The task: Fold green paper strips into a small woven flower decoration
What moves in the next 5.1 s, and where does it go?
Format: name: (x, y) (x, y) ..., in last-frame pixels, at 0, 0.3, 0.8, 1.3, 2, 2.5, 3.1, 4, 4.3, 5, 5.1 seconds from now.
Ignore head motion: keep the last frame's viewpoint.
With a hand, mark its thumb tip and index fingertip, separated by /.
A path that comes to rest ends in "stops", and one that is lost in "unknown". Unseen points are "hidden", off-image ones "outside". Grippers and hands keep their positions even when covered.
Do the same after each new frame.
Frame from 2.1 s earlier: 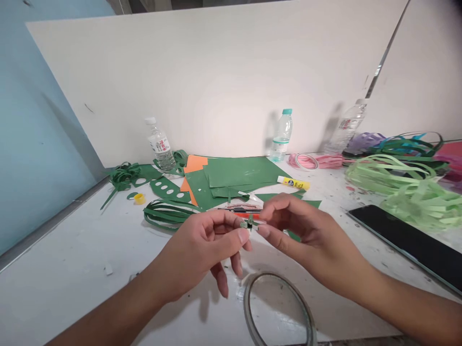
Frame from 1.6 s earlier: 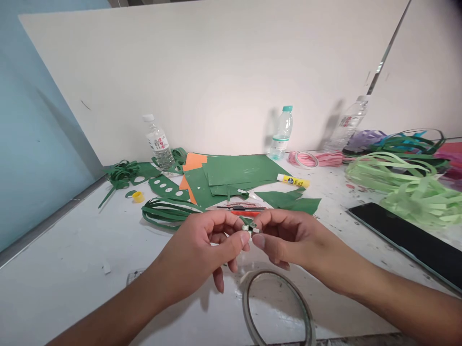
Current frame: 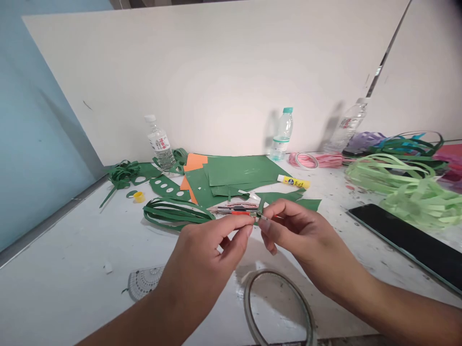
small green paper flower piece with stem: (258, 217) (258, 218) (258, 220) (258, 221) (258, 219) (257, 220) (258, 220) (260, 215) (261, 216) (259, 232) (258, 229)
left hand: (245, 230)/(255, 231) (246, 231)/(257, 235) (247, 232)/(255, 236) (246, 231)/(254, 235) (243, 233)/(252, 237) (241, 232)/(251, 237) (242, 231)/(251, 236) (236, 232)/(236, 242) (224, 225)/(235, 232) (243, 227)/(258, 226) (241, 224)/(255, 225)
right hand: (257, 218)/(266, 230) (256, 223)/(266, 233) (256, 228)/(266, 238) (255, 230)/(265, 235) (257, 227)/(264, 236) (256, 230)/(263, 237) (257, 227)/(265, 233) (258, 221)/(266, 230) (259, 220)/(268, 230) (258, 238)/(264, 242) (258, 236)/(260, 239)

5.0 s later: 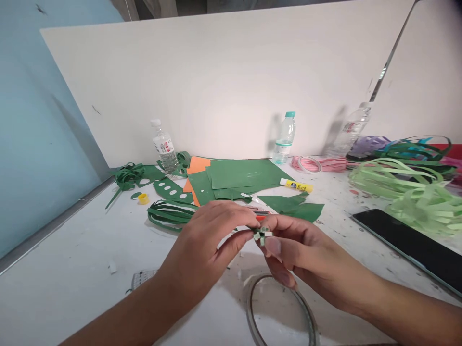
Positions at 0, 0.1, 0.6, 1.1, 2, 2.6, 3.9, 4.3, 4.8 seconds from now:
small green paper flower piece with stem: (261, 235) (260, 232) (266, 237) (267, 243) (271, 238) stops
left hand: (246, 230)/(261, 230) (243, 227)/(258, 228) (249, 231)/(262, 234) (249, 233)/(263, 236) (252, 239)/(263, 237) (258, 249)/(264, 246) (267, 250)/(279, 244) (266, 248)/(281, 244) (270, 249)/(280, 249)
right hand: (260, 241)/(266, 245) (260, 239)/(262, 242) (272, 231)/(275, 240) (277, 227)/(273, 240) (277, 240)/(277, 239) (279, 240)/(280, 243) (279, 239)/(279, 237) (277, 239)/(276, 235) (280, 241)/(282, 242)

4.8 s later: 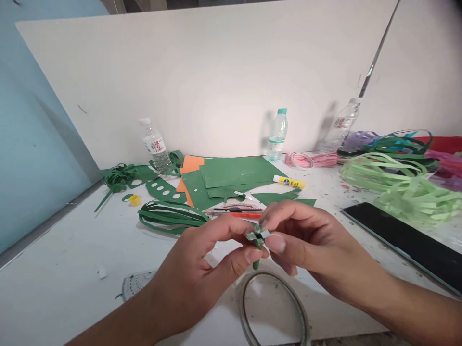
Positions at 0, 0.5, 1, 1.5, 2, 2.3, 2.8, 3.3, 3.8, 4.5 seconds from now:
small green paper flower piece with stem: (258, 238) (257, 238) (256, 236) (257, 237) (258, 236) (258, 230) (256, 226) (257, 227) (258, 227) (257, 231)
left hand: (258, 249)/(268, 248) (256, 249)/(267, 247) (254, 248)/(265, 242) (256, 247)/(263, 244) (249, 248)/(261, 245) (246, 243)/(258, 238) (238, 236)/(250, 232) (240, 234)/(251, 233) (232, 238)/(251, 242) (237, 235)/(249, 242)
right hand: (267, 241)/(270, 241) (266, 238)/(268, 237) (266, 235)/(266, 232) (268, 232)/(265, 236) (263, 231)/(264, 235) (267, 229)/(266, 234) (266, 229)/(267, 233) (264, 230)/(265, 235) (257, 228)/(269, 244) (258, 241)/(262, 254)

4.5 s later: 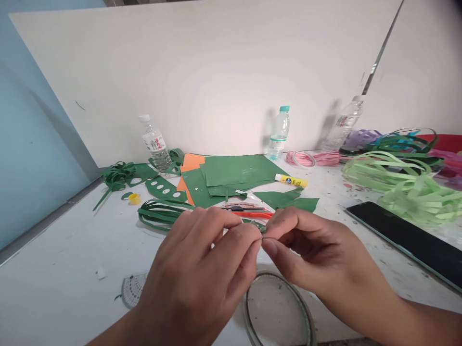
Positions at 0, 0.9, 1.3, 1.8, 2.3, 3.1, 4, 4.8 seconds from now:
left hand: (241, 234)/(254, 242) (241, 237)/(253, 243) (241, 237)/(254, 245) (242, 237)/(253, 245) (243, 239)/(255, 245) (241, 238)/(256, 248) (245, 241)/(258, 248) (244, 239)/(259, 250)
right hand: (263, 241)/(267, 254) (264, 244)/(266, 253) (264, 246)/(270, 257) (268, 249)/(270, 262) (269, 249)/(272, 262) (265, 246)/(270, 259) (275, 247)/(276, 264) (272, 245)/(276, 265)

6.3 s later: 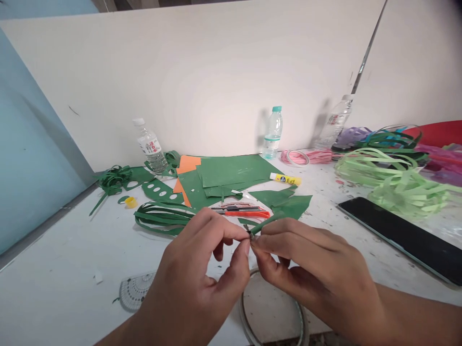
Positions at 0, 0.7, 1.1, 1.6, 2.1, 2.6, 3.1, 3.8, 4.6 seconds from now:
right hand: (261, 247)/(260, 263) (262, 248)/(262, 266) (262, 247)/(261, 261) (264, 247)/(261, 261) (260, 247)/(261, 263) (261, 246)/(259, 257) (260, 244)/(254, 250) (262, 243)/(259, 250) (261, 248)/(260, 261)

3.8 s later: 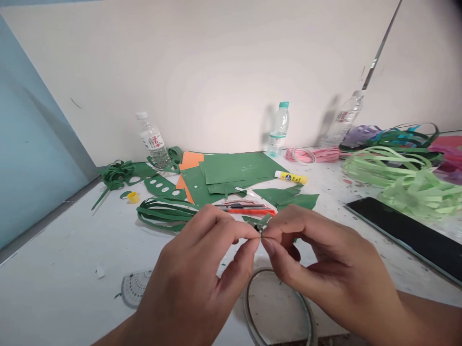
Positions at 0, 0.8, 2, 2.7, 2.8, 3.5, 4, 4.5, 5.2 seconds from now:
right hand: (271, 242)/(268, 249) (270, 246)/(270, 261) (272, 242)/(276, 261) (272, 242)/(273, 259) (274, 242)/(273, 259) (273, 242)/(272, 259) (271, 246)/(271, 263) (269, 247)/(269, 257) (271, 246)/(271, 254)

